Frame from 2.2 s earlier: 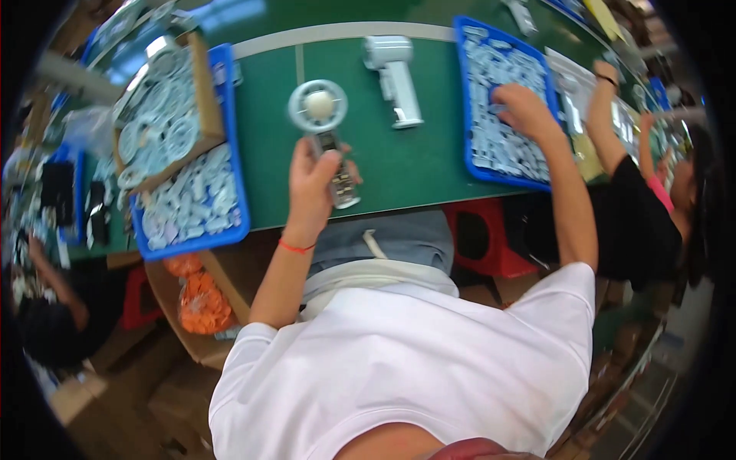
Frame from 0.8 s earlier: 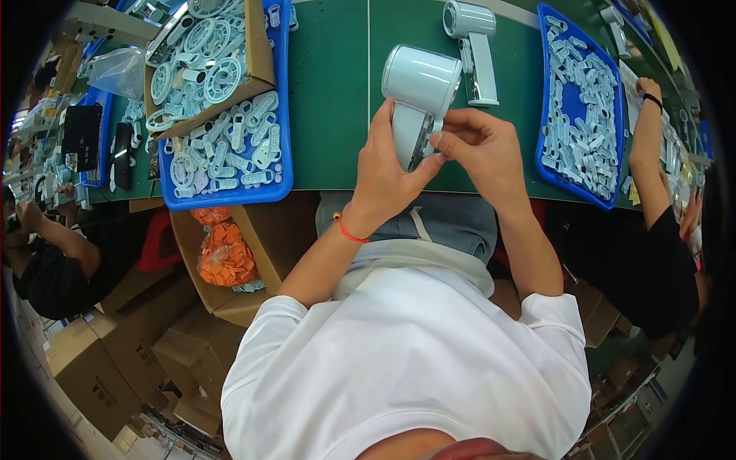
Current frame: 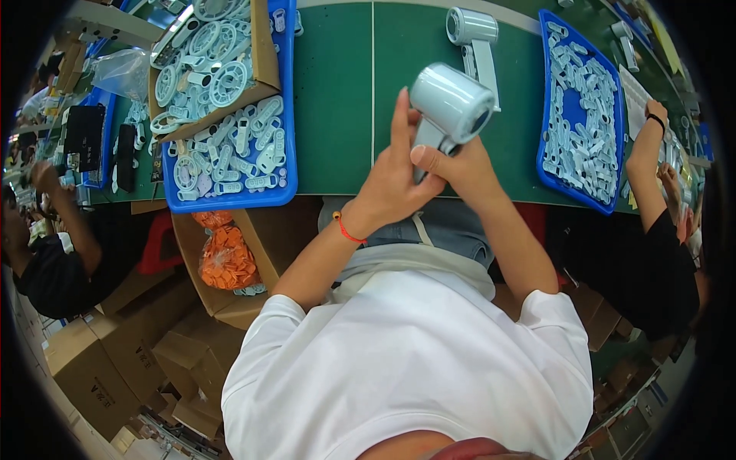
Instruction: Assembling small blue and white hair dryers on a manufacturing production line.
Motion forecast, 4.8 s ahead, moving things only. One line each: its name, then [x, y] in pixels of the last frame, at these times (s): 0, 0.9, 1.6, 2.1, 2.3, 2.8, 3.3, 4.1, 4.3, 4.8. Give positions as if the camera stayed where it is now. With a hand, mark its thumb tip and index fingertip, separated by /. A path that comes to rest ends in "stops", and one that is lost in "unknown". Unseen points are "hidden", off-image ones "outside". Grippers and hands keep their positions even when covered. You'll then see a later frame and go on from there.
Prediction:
pale blue hair dryer body: [444, 117] [424, 160] [434, 158] [463, 112] [484, 72] outside outside stops
pale blue hair dryer body: hidden hidden hidden hidden hidden outside outside [379, 119] stops
small pale blue handle cover: hidden hidden hidden [473, 146] [489, 109] hidden hidden hidden hidden hidden
small pale blue handle cover: hidden hidden hidden hidden hidden hidden hidden [580, 75] [589, 81] [452, 173]
left hand: [441, 170]/[396, 92] [424, 186]/[425, 138] [429, 175]/[432, 141] [388, 149]/[380, 131] [383, 147]/[386, 142] [395, 165]/[398, 158] [382, 137]/[371, 98] [407, 129]/[390, 104] [413, 135]/[397, 118] [409, 145]/[400, 112]
right hand: [417, 149]/[416, 106] [452, 175]/[435, 126] [449, 175]/[444, 139] [467, 155]/[462, 122] [489, 116]/[484, 87] outside [394, 27]/outside [575, 82]/[575, 72] [582, 80]/[582, 74] [466, 180]/[453, 162]

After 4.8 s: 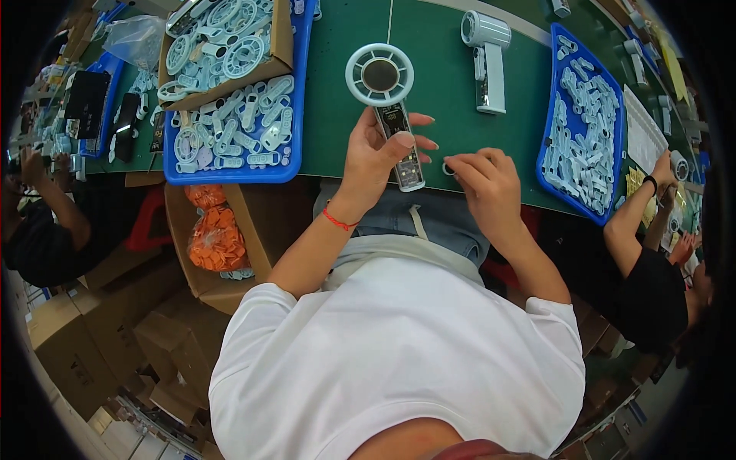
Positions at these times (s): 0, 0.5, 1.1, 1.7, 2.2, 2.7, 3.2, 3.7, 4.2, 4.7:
pale blue hair dryer body: [389, 109] [424, 106] [432, 112] [513, 145] [453, 100] [416, 132] [417, 130] [413, 132] [415, 128] outside
small pale blue handle cover: [451, 168] [437, 143] [439, 145] hidden hidden hidden hidden hidden hidden outside
left hand: [413, 134]/[405, 104] [446, 174]/[409, 102] [437, 164]/[409, 109] [418, 150]/[387, 92] [427, 205]/[438, 207] [418, 153]/[429, 116] [419, 153]/[429, 117] [419, 154]/[425, 121] [424, 155]/[430, 115] [376, 146]/[378, 142]
right hand: [464, 177]/[453, 157] [439, 151]/[444, 129] [439, 148]/[448, 134] [445, 140]/[470, 101] [423, 128]/[431, 102] [440, 160]/[440, 120] [439, 155]/[439, 117] [439, 155]/[437, 119] [438, 153]/[435, 115] [415, 0]/outside

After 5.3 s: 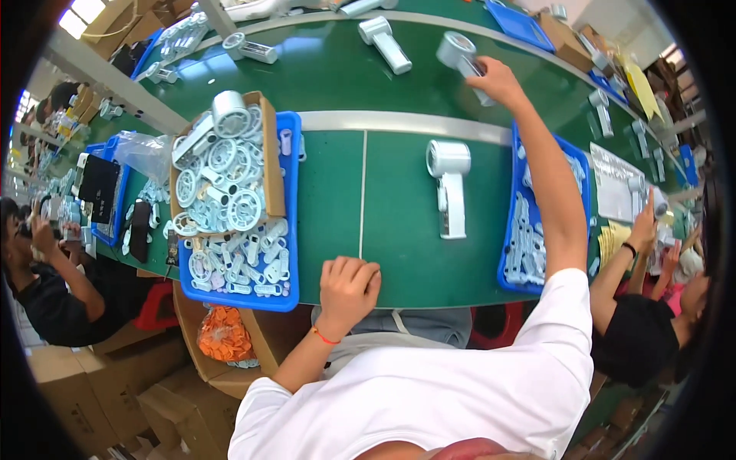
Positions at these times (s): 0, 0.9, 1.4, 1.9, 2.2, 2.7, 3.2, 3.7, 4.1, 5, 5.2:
pale blue hair dryer body: [465, 64] [363, 243] [366, 249] [393, 245] [395, 247] [399, 247] [454, 258] [372, 273] [395, 274] [395, 276] [427, 235]
small pale blue handle cover: hidden [422, 257] [435, 269] [406, 267] [407, 272] [401, 266] hidden hidden hidden hidden [435, 257]
left hand: [373, 274]/[373, 271] [382, 265]/[374, 241] [384, 276]/[373, 237] [413, 290]/[379, 233] [411, 289]/[381, 238] [401, 285]/[384, 245] [388, 281]/[392, 270] [413, 298]/[412, 274] [401, 284]/[397, 262] [406, 286]/[398, 258] [357, 273]/[355, 266]
right hand: [470, 81]/[472, 62] [430, 271]/[427, 264] [444, 274]/[433, 261] [406, 273]/[412, 254] [407, 276]/[412, 259] [398, 274]/[403, 245] [413, 258]/[427, 248] [406, 278]/[393, 245] [414, 282]/[408, 257] [417, 284]/[410, 253] [435, 272]/[420, 242]

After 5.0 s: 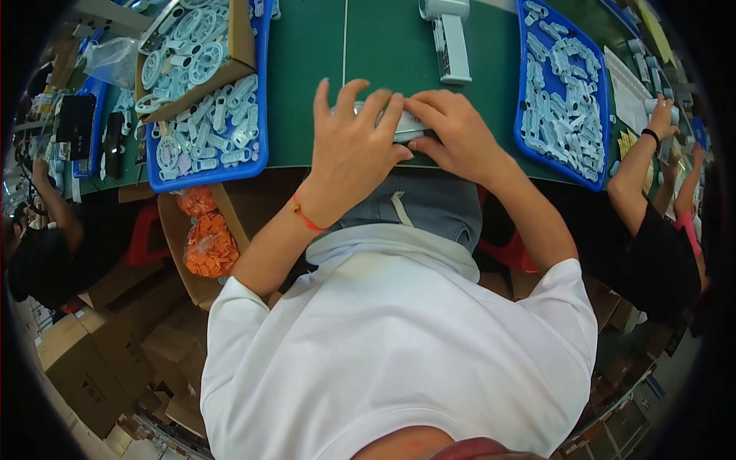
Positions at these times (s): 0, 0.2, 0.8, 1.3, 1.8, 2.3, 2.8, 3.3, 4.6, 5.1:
pale blue hair dryer body: [391, 122] [427, 67] outside hidden hidden hidden hidden hidden hidden hidden
pale blue hair dryer body: hidden hidden outside outside [355, 90] [364, 101] [382, 85] [394, 88] [403, 96] [418, 86]
small pale blue handle cover: hidden [440, 98] outside hidden hidden hidden hidden hidden hidden hidden
small pale blue handle cover: hidden hidden hidden hidden hidden [446, 132] [409, 120] [410, 121] [407, 121] [420, 117]
left hand: [406, 137]/[393, 96] [342, 115]/[338, 106] [349, 134]/[351, 128] [386, 117]/[374, 91] [378, 122]/[370, 92] [387, 132]/[370, 92] [401, 139]/[372, 83] [417, 144]/[369, 82] [409, 143]/[395, 99] [424, 149]/[383, 72]
right hand: [419, 145]/[409, 101] [441, 109]/[421, 87] outside outside [544, 83]/[545, 67] [453, 142]/[450, 123] [411, 128]/[408, 100] [412, 123]/[416, 106] [411, 114]/[404, 106] [408, 116]/[419, 112]

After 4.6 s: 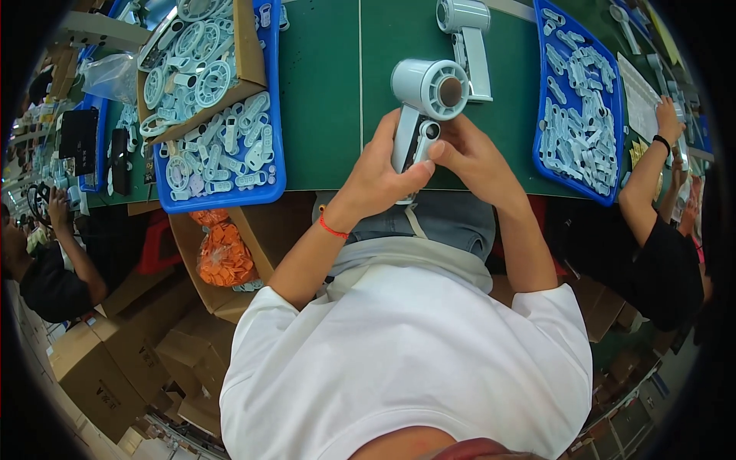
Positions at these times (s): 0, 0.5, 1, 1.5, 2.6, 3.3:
pale blue hair dryer body: [422, 115] [438, 105] [429, 104] [434, 101] [410, 126] [431, 125]
pale blue hair dryer body: hidden hidden hidden hidden outside [353, 30]
small pale blue handle cover: [425, 140] [439, 135] [440, 136] [442, 134] hidden hidden
left hand: [428, 163]/[412, 114] [442, 168]/[401, 88] [443, 166]/[404, 98] [442, 156]/[414, 103] [421, 178]/[382, 123] [432, 178]/[406, 119]
right hand: [431, 137]/[422, 123] [428, 137]/[436, 128] [438, 131]/[440, 142] [437, 132]/[439, 139] outside outside

